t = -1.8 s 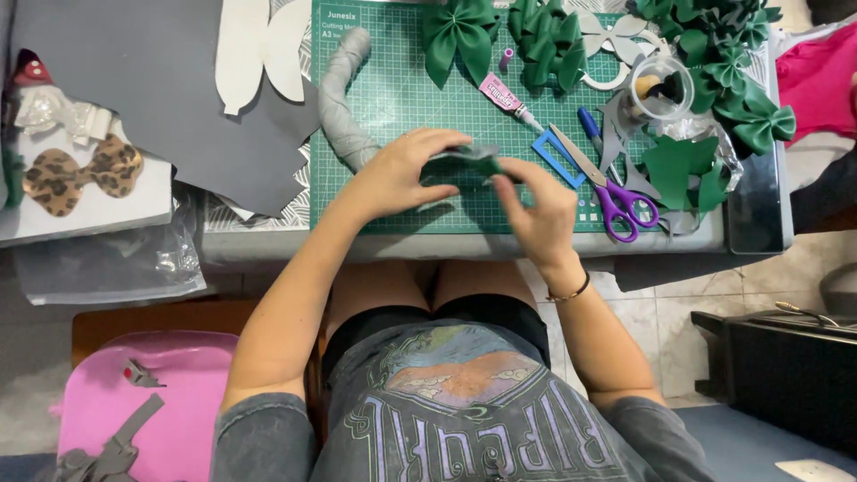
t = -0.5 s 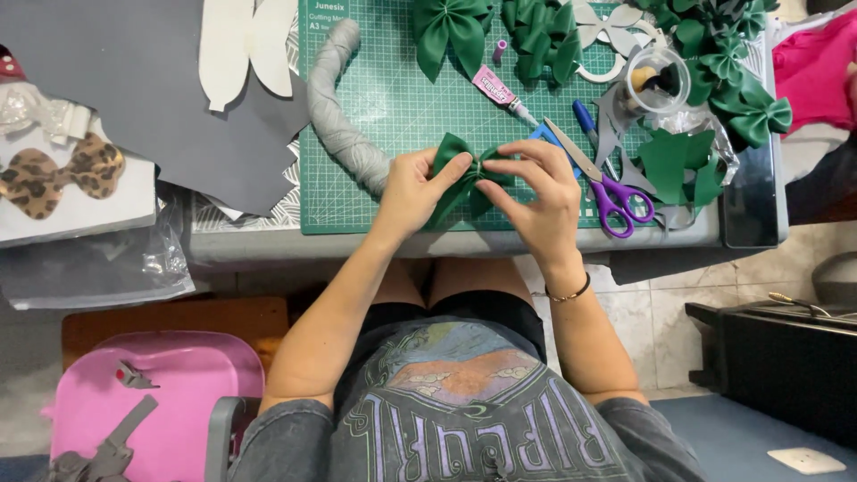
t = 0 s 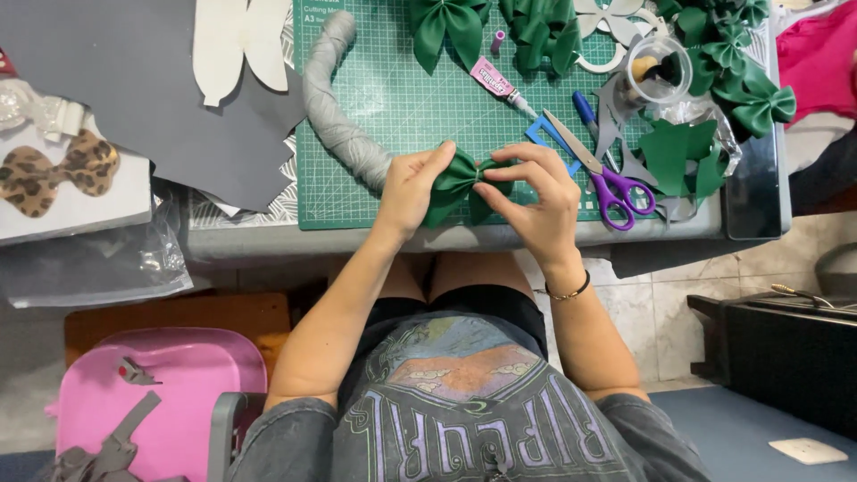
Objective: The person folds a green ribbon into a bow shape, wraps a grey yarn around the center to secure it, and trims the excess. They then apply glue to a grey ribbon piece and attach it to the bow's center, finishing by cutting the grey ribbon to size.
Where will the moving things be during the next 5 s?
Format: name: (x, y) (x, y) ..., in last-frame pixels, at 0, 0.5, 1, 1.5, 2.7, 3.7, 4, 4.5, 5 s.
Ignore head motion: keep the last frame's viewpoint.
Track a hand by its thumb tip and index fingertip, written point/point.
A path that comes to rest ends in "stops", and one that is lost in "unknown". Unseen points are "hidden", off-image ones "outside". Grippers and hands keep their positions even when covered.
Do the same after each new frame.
green ribbon bow: (469, 178) (481, 169) (481, 163) (481, 166) (483, 181) (382, 67) (381, 50) (397, 69) (387, 67)
green ribbon bow: (447, 20) (447, 20) (447, 20) (447, 20) (447, 20) (439, 12) (446, 6) (500, 114) (471, 171)
left hand: (455, 146)/(449, 184) (456, 148)/(469, 148) (467, 153)/(470, 136) (460, 146)/(471, 131) (488, 180)/(484, 169) (320, 29)/(375, 39) (358, 15)/(358, 10) (388, 48)/(361, 7) (419, 142)/(416, 113)
right hand: (476, 180)/(487, 173) (513, 162)/(521, 139) (490, 181)/(530, 127) (467, 197)/(514, 120) (508, 177)/(515, 158) outside outside (464, 145)/(466, 139) (504, 92)/(514, 68)

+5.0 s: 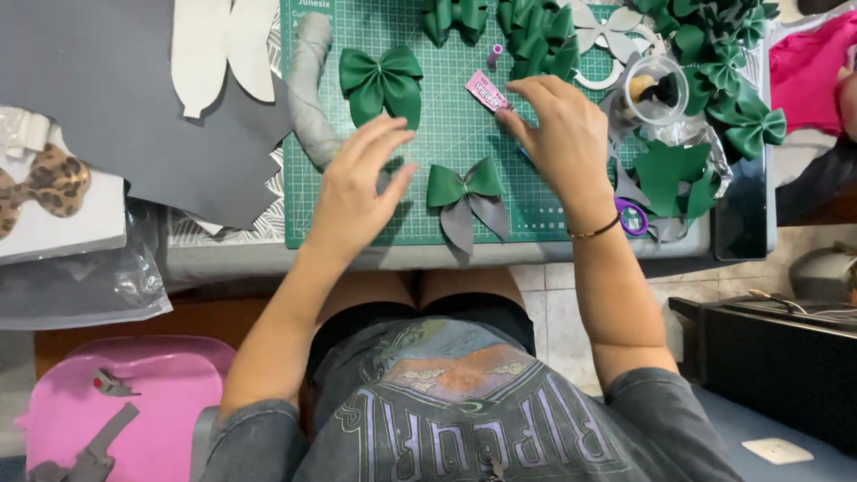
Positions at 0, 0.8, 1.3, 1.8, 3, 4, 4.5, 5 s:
pink glue tube: (490, 95) (568, 133) (522, 147) (513, 148) stops
left hand: (413, 165)/(411, 135) (496, 248)/(475, 190) (517, 264)/(481, 187) (514, 261)/(483, 188) unknown
right hand: (501, 112)/(512, 88) (548, 136)/(551, 133) (508, 150)/(505, 147) (495, 150)/(496, 148) (491, 154)/(495, 149) (492, 150)/(495, 149) (488, 151)/(494, 149) (497, 153)/(501, 150)

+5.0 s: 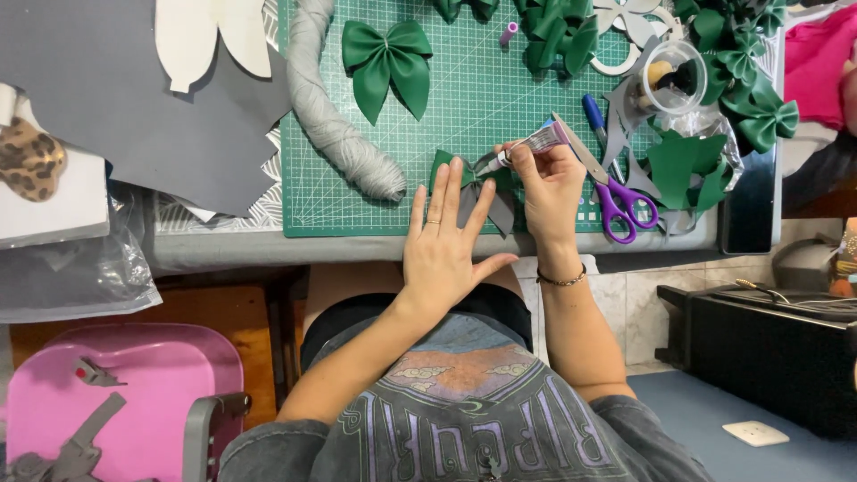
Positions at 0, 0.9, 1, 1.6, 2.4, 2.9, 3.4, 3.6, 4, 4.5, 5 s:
green ribbon bow: (471, 183) (475, 179) (477, 179) (486, 180) (496, 197) (496, 197) (482, 189) (480, 190) (480, 189) (481, 179) (487, 182)
pink glue tube: (530, 143) (532, 89) (498, 93) stops
black hair tie: hidden hidden hidden (676, 79) (519, 186) (502, 161) (482, 171) (480, 171) (479, 174) (494, 170) (489, 167)
left hand: (523, 257)/(494, 180) (523, 257)/(494, 181) (523, 258)/(496, 180) (503, 255)/(493, 198) (499, 177)/(507, 166) (487, 165)/(487, 157) (470, 176)/(465, 170) (469, 177)/(464, 172) (466, 178)/(459, 174) (482, 170)/(477, 180) (476, 187)/(481, 182)
right hand: (510, 143)/(512, 140) (537, 90)/(527, 96) (506, 89)/(502, 88) (692, 70)/(699, 89) (534, 187)/(525, 192) (500, 167)/(517, 158) (491, 174)/(501, 171) (492, 175)/(502, 171) (492, 177)/(500, 172) (489, 177)/(503, 163) (486, 176)/(506, 152)

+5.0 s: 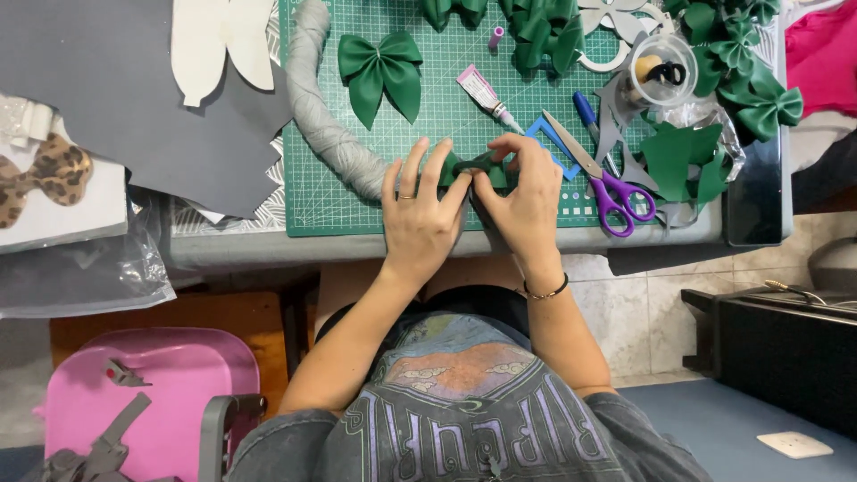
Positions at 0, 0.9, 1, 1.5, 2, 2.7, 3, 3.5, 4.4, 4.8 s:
left hand: (463, 182)/(468, 177) (460, 196)/(469, 174) stops
right hand: (474, 173)/(491, 148) (476, 173)/(496, 142) (476, 172)/(496, 142) (476, 172)/(496, 141) (474, 172)/(497, 142) (475, 173)/(496, 141) (476, 167)/(490, 146) (477, 152)/(482, 151) (530, 239)/(529, 218) (491, 203)/(478, 175)

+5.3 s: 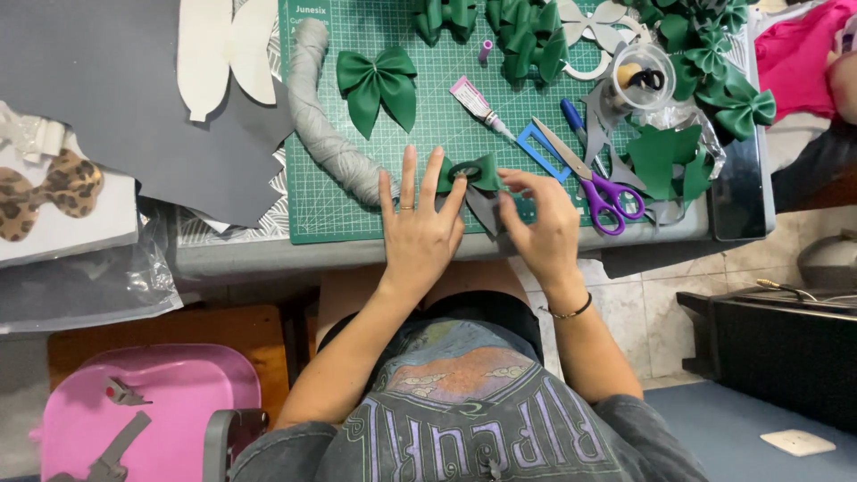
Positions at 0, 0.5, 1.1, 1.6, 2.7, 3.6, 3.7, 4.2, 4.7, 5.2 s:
green ribbon bow: (470, 181) (422, 169) (413, 166) (415, 167) (395, 165) stops
black hair tie: (466, 171) (419, 157) (406, 153) stops
grey fabric scrap: (597, 131) (597, 131) (594, 129) (564, 142) (513, 186) (521, 173) stops
blue rectangular template: (544, 153) (544, 153) (544, 153) (544, 153) (549, 147) (496, 189) stops
left hand: (454, 203)/(465, 178) (411, 190)/(420, 168) (395, 189)/(411, 161) (414, 193)/(423, 180) (473, 198)/(473, 202) (485, 202)/(472, 176) stops
right hand: (499, 191)/(501, 179) (443, 184)/(454, 165) (584, 150)/(602, 142) (575, 150)/(575, 154) (552, 171)/(560, 151) (506, 206)/(523, 177) (502, 204)/(521, 170) (504, 205)/(525, 174) stops

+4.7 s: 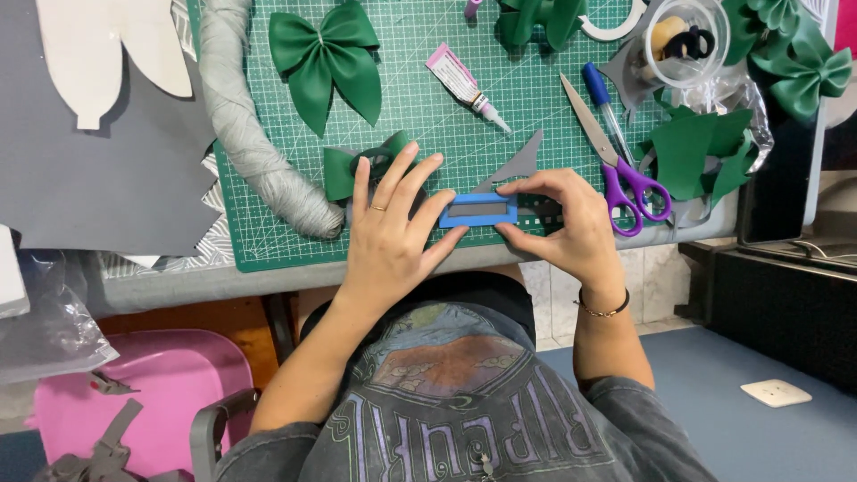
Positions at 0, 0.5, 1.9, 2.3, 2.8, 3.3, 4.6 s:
blue rectangular template: (478, 209) (479, 209) (479, 216) (480, 216) (480, 215) (464, 222) (478, 217)
blue pen: (607, 111) (607, 111) (596, 108) (629, 209) (583, 232) (531, 231) (566, 223)
left hand: (467, 221)/(449, 195) (469, 221)/(451, 195) (475, 227)/(462, 208) (474, 227)/(463, 202) stops
right hand: (495, 220)/(522, 189) (492, 222)/(519, 188) (600, 123)/(618, 126) (575, 194)/(586, 184) (523, 208)/(548, 212) (468, 219)/(492, 215) (506, 200)/(525, 205)

